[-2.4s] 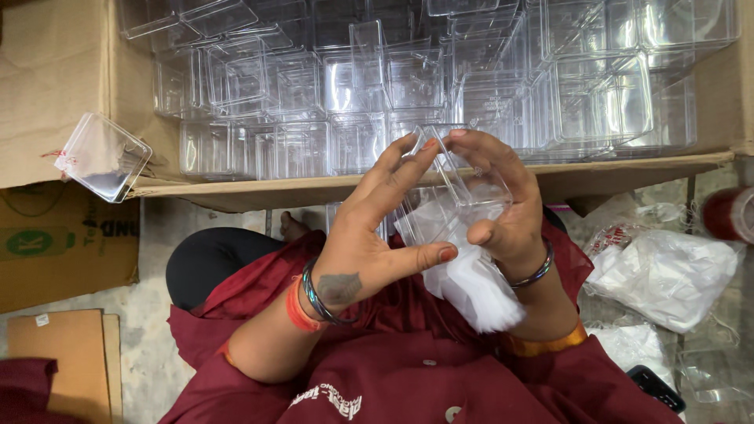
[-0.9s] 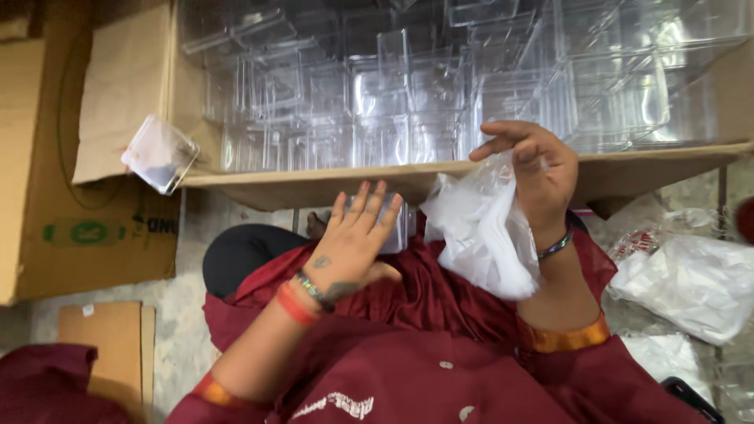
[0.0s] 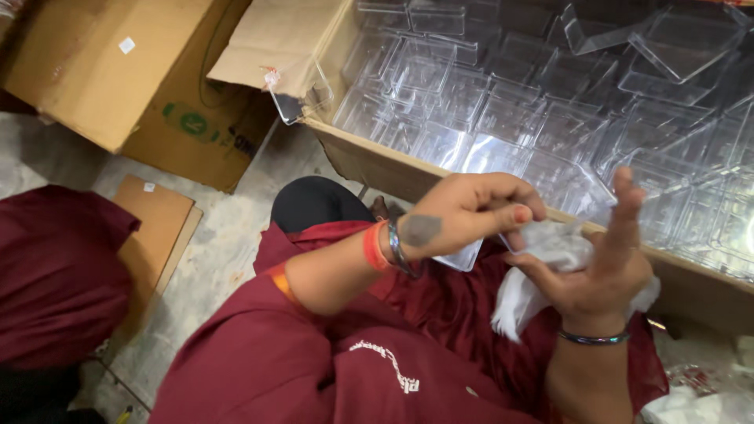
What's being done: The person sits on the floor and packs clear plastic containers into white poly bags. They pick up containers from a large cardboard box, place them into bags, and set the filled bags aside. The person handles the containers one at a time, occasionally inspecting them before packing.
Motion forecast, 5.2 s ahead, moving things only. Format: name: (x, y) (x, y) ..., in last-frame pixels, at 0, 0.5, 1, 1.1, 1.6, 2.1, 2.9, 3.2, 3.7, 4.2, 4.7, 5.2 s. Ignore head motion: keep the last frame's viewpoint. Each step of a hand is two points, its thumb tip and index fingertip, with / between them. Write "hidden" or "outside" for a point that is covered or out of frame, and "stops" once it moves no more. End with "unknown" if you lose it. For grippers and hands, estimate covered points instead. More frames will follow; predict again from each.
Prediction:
bundle of white poly bags: (536, 271) (557, 298) (555, 290) (552, 291) (537, 308) (558, 317) (555, 322) (547, 325) (570, 306) (559, 301) (547, 300) (486, 384)
clear plastic container: (554, 212) (638, 191) (640, 189) (638, 192) (588, 221) (607, 241) (565, 220) (517, 201) (453, 227) stops
clear plastic lids: (300, 92) (301, 82) (280, 69) (321, 75) (495, 166) (571, 209) (566, 205) (522, 199) hidden hidden hidden hidden
left hand: (534, 215)/(551, 213) (337, 107)/(304, 50) (245, 55)/(268, 50) (276, 58)/(301, 46) (479, 181)/(488, 124) (530, 283)/(545, 163) (535, 261)/(546, 172) (513, 244)/(513, 152) (449, 189)/(455, 136) (441, 86)/(414, 44) (467, 305)/(489, 214) (494, 330)/(498, 313)
right hand: (508, 253)/(636, 187) (616, 263)/(675, 172) (622, 256)/(668, 172) (620, 256)/(666, 173) (585, 294)/(643, 184) (605, 305)/(633, 190) (557, 276)/(585, 177) (559, 274)/(571, 179) (646, 243)/(613, 187) (633, 242)/(606, 191) (616, 229)/(592, 206) (535, 346)/(536, 318)

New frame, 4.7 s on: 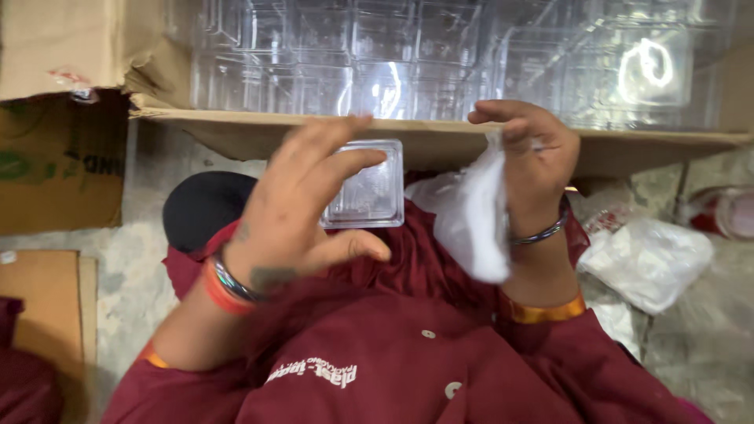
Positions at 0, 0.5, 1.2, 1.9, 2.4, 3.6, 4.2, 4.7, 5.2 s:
bundle of white poly bags: (471, 218) (442, 319) (403, 326) (372, 216) (360, 260) (595, 234) (541, 251) (471, 276) (429, 293)
clear plastic container: (365, 184) (365, 184) (365, 184) (365, 184) (355, 206) (690, 233) hidden hidden hidden
left hand: (397, 259)/(384, 157) (434, 265)/(432, 248) (380, 247)/(385, 247) (316, 154)/(299, 121) (318, 173)/(313, 142) (369, 202)/(337, 163) (497, 310)/(505, 231) (464, 241)/(462, 227) (429, 230)/(426, 227)
right hand: (510, 126)/(486, 106) (471, 270)/(466, 240) (447, 292)/(445, 288) (418, 167)/(400, 113) (426, 216)/(416, 176) (723, 243)/(693, 203) (614, 246)/(641, 211) (525, 253)/(498, 206) (493, 252)/(475, 255)

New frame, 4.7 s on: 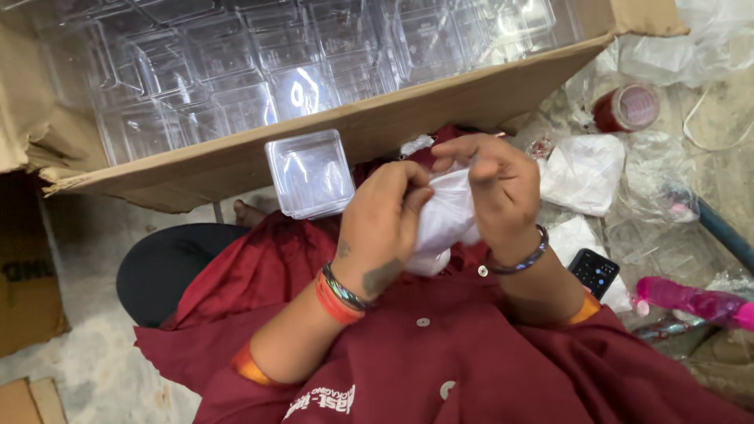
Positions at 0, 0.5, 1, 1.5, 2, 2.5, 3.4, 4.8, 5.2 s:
bundle of white poly bags: (443, 218) (413, 249) (346, 202) (348, 218) (352, 250) (424, 240) (443, 305) (543, 158) (483, 265)
clear plastic container: (309, 173) (309, 173) (309, 173) (333, 192) (332, 217) (409, 196) (427, 292) hidden hidden
left hand: (426, 192)/(420, 181) (392, 192)/(389, 193) (276, 169)/(265, 161) (288, 169)/(279, 149) (283, 176)/(285, 169) (406, 243)/(360, 185) (398, 287)/(385, 252) (362, 275)/(319, 236) (496, 347)/(477, 281)
right hand: (479, 172)/(443, 149) (453, 187)/(440, 200) (369, 150)/(367, 131) (373, 163)/(358, 152) (366, 238)/(357, 174) (424, 222)/(439, 193) (436, 348)/(449, 281) (645, 92)/(613, 110) (514, 236)/(526, 214)

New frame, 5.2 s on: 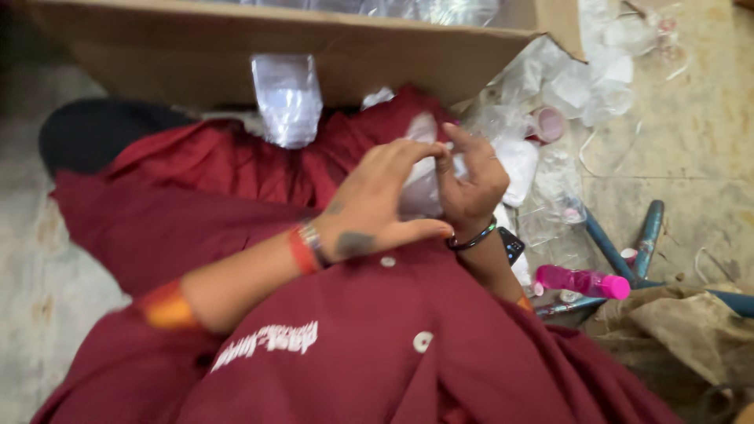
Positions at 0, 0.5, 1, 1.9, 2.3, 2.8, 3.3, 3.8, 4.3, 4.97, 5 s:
bundle of white poly bags: (422, 174) (396, 205) (390, 198) (345, 182) (311, 140) (318, 147) (318, 164) (372, 203) (487, 142) (370, 196) (369, 195)
clear plastic container: (286, 88) (286, 88) (286, 88) (286, 88) (274, 78) (283, 95) (308, 96) (366, 171) (545, 116) hidden hidden
left hand: (425, 215)/(418, 153) (378, 173)/(374, 166) (347, 138)/(362, 153) (291, 115)/(294, 101) (247, 48)/(240, 34) (259, 59)/(254, 40) (266, 65)/(266, 67) (349, 143)/(348, 127) (323, 154)/(294, 117) (356, 171)/(353, 169) (355, 170)/(352, 168)
right hand: (450, 146)/(461, 132) (411, 176)/(405, 170) (437, 166)/(420, 179) (365, 150)/(354, 133) (310, 69)/(300, 56) (318, 71)/(311, 55) (328, 107)/(316, 91) (405, 179)/(393, 188) (553, 98)/(543, 90) (383, 169)/(374, 158) (383, 169)/(373, 162)

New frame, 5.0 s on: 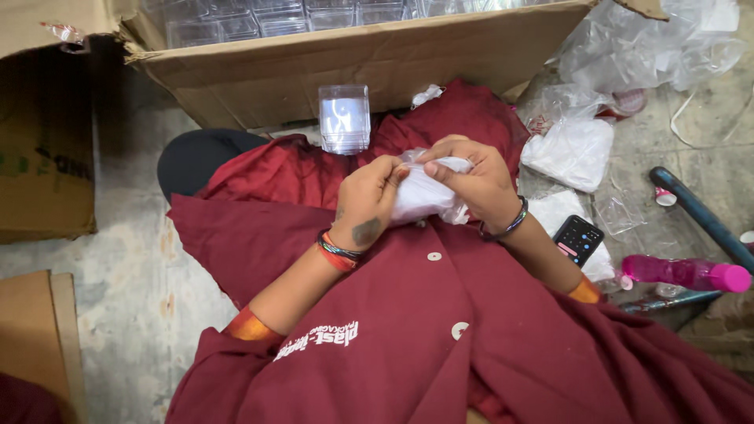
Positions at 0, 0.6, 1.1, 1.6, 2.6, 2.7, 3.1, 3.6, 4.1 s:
bundle of white poly bags: (422, 192) (417, 193) (414, 190) (371, 145) (391, 177) (419, 164) (559, 106) (466, 132) (442, 164)
clear plastic container: (344, 114) (344, 114) (344, 114) (336, 108) (373, 147) (421, 129) (624, 69) hidden hidden
left hand: (406, 169)/(404, 167) (399, 163)/(394, 167) (365, 143)/(377, 153) (309, 76)/(309, 73) (350, 109)/(345, 104) (371, 129)/(359, 110) (357, 156)/(332, 125) (449, 168)/(428, 106) (421, 155)/(399, 111)
right hand: (433, 166)/(424, 159) (432, 165)/(426, 169) (447, 153)/(429, 170) (366, 76)/(370, 67) (410, 138)/(396, 146) (462, 128)/(438, 126) (666, 57)/(619, 47) (475, 121)/(491, 113) (478, 131)/(458, 116)

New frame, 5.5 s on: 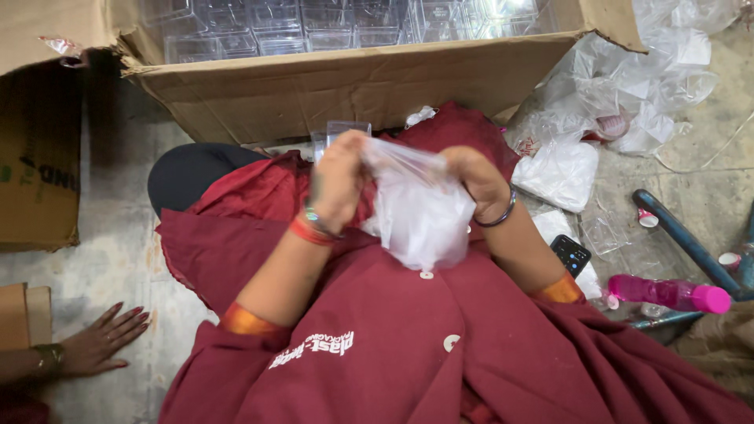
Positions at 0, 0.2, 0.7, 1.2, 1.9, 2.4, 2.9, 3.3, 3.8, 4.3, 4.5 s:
bundle of white poly bags: (418, 210) (396, 196) (365, 173) (371, 179) (375, 190) (526, 159) (488, 153) (440, 189) (420, 200) (367, 184) (353, 183)
clear plastic container: (348, 135) (348, 135) (338, 139) (351, 146) (348, 145) (573, 125) hidden hidden hidden hidden hidden
left hand: (363, 141)/(371, 142) (333, 139)/(334, 138) (325, 124)/(321, 104) (323, 129)/(327, 119) (319, 111)/(321, 114) (335, 128)/(299, 124) (360, 120)/(329, 100) (428, 163)/(424, 158) (390, 156)/(395, 166) (313, 130)/(309, 128) (302, 117)/(304, 116)
right hand: (443, 154)/(426, 168) (394, 149)/(396, 152) (373, 125)/(364, 109) (367, 132)/(360, 123) (371, 140)/(369, 146) (598, 113)/(561, 104) (551, 107)/(547, 101) (459, 153)/(446, 139) (458, 157)/(442, 171) (365, 139)/(369, 140) (341, 126)/(349, 117)

